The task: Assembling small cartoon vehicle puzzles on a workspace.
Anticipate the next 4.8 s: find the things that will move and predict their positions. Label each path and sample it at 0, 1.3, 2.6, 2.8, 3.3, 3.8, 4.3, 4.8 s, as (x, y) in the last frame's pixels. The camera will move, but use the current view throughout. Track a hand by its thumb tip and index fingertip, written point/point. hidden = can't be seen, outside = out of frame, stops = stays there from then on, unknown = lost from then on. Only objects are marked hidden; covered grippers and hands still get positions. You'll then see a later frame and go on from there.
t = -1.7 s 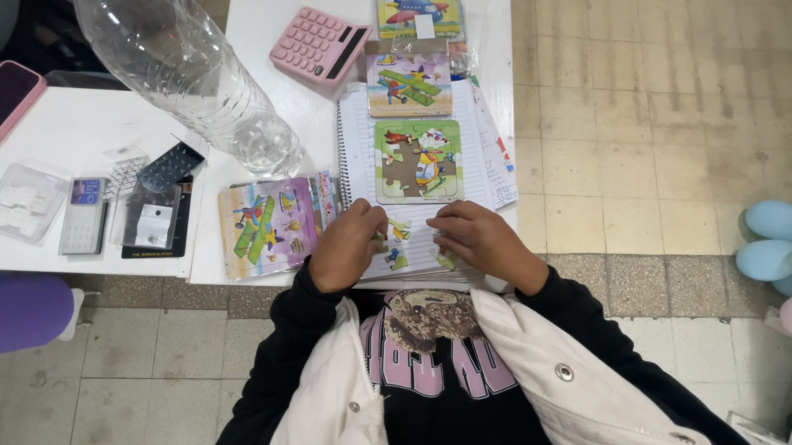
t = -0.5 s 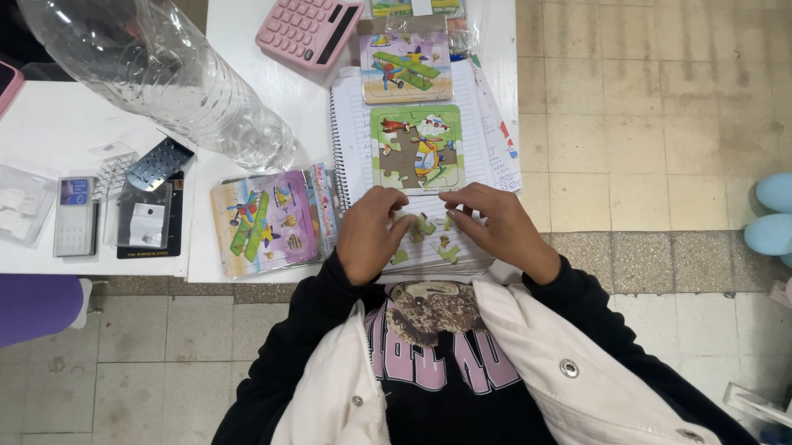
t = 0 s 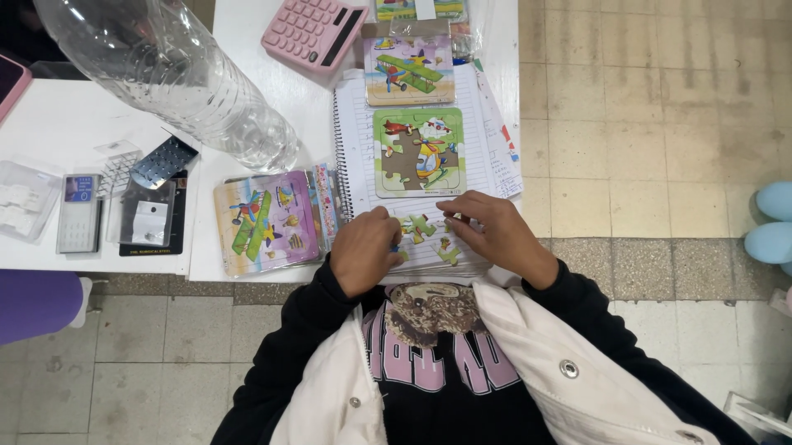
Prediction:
blue and green puzzle piece: (398, 253) (457, 156) (458, 153) (457, 152) (456, 151) hidden hidden hidden
left hand: (401, 261)/(391, 245) (441, 199)/(442, 172) (428, 195)/(442, 167) (427, 195)/(442, 167) (425, 193)/(440, 162) (426, 177)/(436, 159) (424, 178)/(434, 146) (429, 175)/(434, 146)
right hand: (450, 225)/(439, 205) (463, 162)/(461, 155) (459, 164)/(461, 156) (459, 164)/(460, 155) (456, 187)/(454, 165) (459, 173)/(449, 159) (458, 182)/(444, 157) (454, 187)/(444, 155)

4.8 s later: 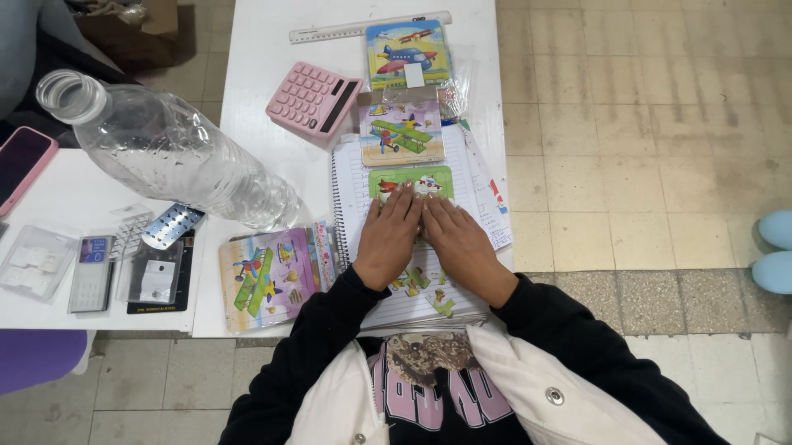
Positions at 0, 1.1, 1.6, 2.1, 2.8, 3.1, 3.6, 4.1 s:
light green puzzle piece: (418, 278) (418, 278) (418, 278) (418, 278) (415, 280) (418, 276) (423, 265) (429, 249)
yellow and green puzzle piece: (402, 281) (402, 281) (402, 281) (402, 281) (401, 278) (404, 275) (417, 271) (428, 268)
left hand: (414, 226)/(418, 198) (410, 225)/(404, 186) (392, 280)/(396, 250) (385, 277)/(390, 257) (396, 277)/(398, 261) (401, 271)/(401, 263) (418, 266)/(412, 264) (423, 255)/(421, 253)
right hand: (438, 236)/(427, 207) (432, 252)/(433, 216) (458, 269)/(457, 249) (432, 285)/(437, 257) (423, 288)/(432, 264) (427, 275)/(421, 251) (440, 260)/(432, 252) (443, 258)/(436, 242)

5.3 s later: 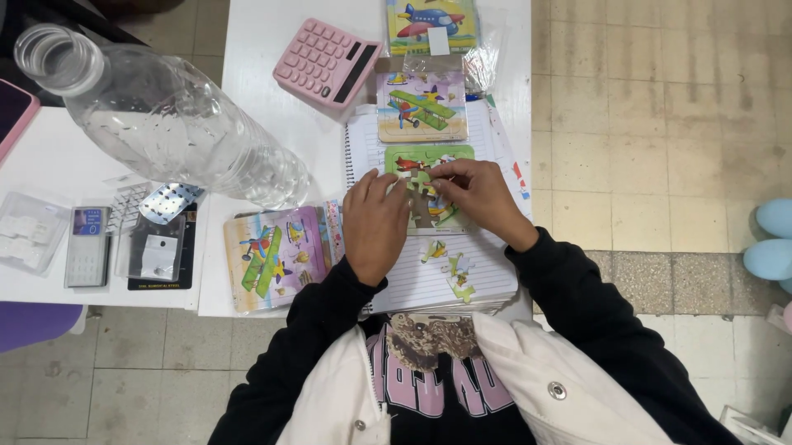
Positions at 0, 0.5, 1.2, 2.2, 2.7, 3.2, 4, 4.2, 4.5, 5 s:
left hand: (407, 207)/(403, 183) (415, 205)/(407, 187) (414, 206)/(410, 179) (420, 214)/(416, 181) (430, 210)/(422, 175) (425, 202)/(419, 166) (421, 199)/(418, 163) (418, 196)/(418, 163) (417, 204)/(417, 161) (417, 269)/(425, 248)
right hand: (436, 186)/(431, 176) (427, 180)/(422, 171) (438, 189)/(419, 174) (451, 200)/(438, 182) (452, 204)/(436, 185) (438, 211)/(437, 174) (441, 233)/(430, 202) (444, 243)/(434, 215) (459, 245)/(453, 216) (468, 268)/(473, 254)

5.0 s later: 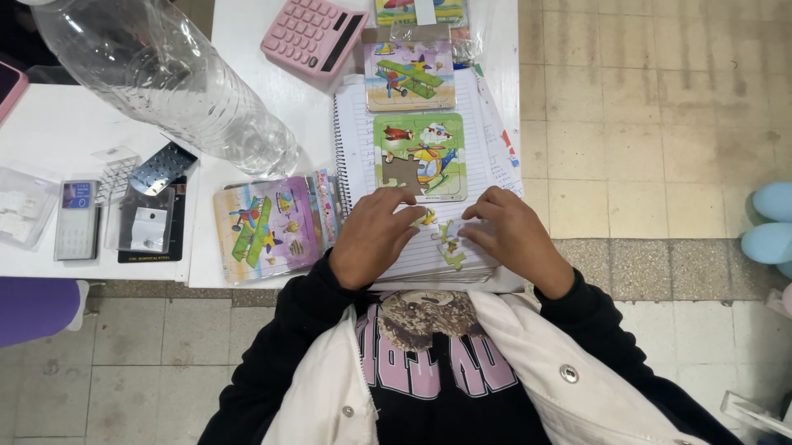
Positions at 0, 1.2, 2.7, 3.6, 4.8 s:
green and white puzzle piece: (445, 231) (437, 209) (408, 152) (398, 154) hidden
left hand: (414, 234)/(422, 212) (428, 220)/(429, 200) (399, 155)/(402, 152) (398, 185)/(408, 169) (399, 194)/(411, 166)
right hand: (464, 234)/(469, 220) (458, 219)/(455, 191) (430, 194)/(429, 161) (430, 195)/(428, 164) (440, 196)/(441, 163)

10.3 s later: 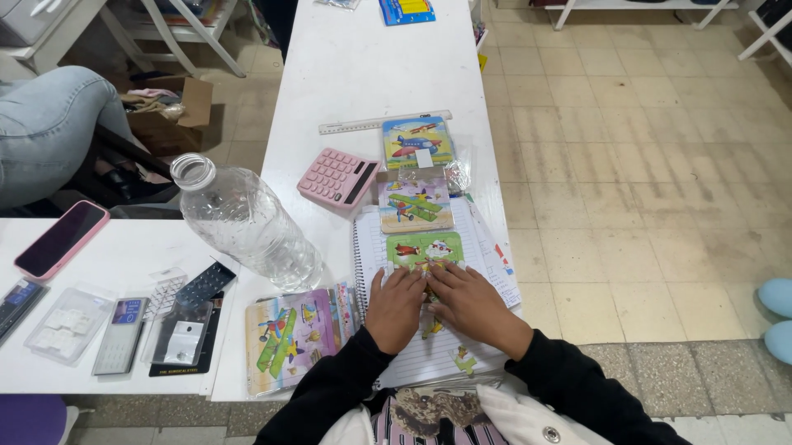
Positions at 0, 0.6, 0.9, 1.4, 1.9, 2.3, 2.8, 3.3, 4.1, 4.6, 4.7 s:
green patterned puzzle piece: (465, 362) (465, 362) (465, 362) (465, 362) (465, 362) (465, 362) (465, 362) (455, 357) (437, 319) (457, 330) (457, 342)
left hand: (417, 297)/(422, 282) (417, 296)/(422, 275) (415, 301)/(423, 282) (411, 306)/(421, 281) (408, 309)/(420, 278) (409, 307)/(420, 280) (411, 310)/(417, 283) (422, 332)/(419, 318) (422, 320)/(424, 306) (424, 346)/(427, 320) (420, 345)/(426, 325)
right hand: (432, 308)/(430, 277) (442, 310)/(435, 279) (441, 293)/(428, 267) (450, 301)/(430, 275) (442, 277)/(410, 251) (442, 291)/(417, 259) (454, 312)/(446, 295) (458, 371)/(456, 346) (449, 328)/(444, 307) (468, 328)/(458, 324) (464, 341)/(457, 335)

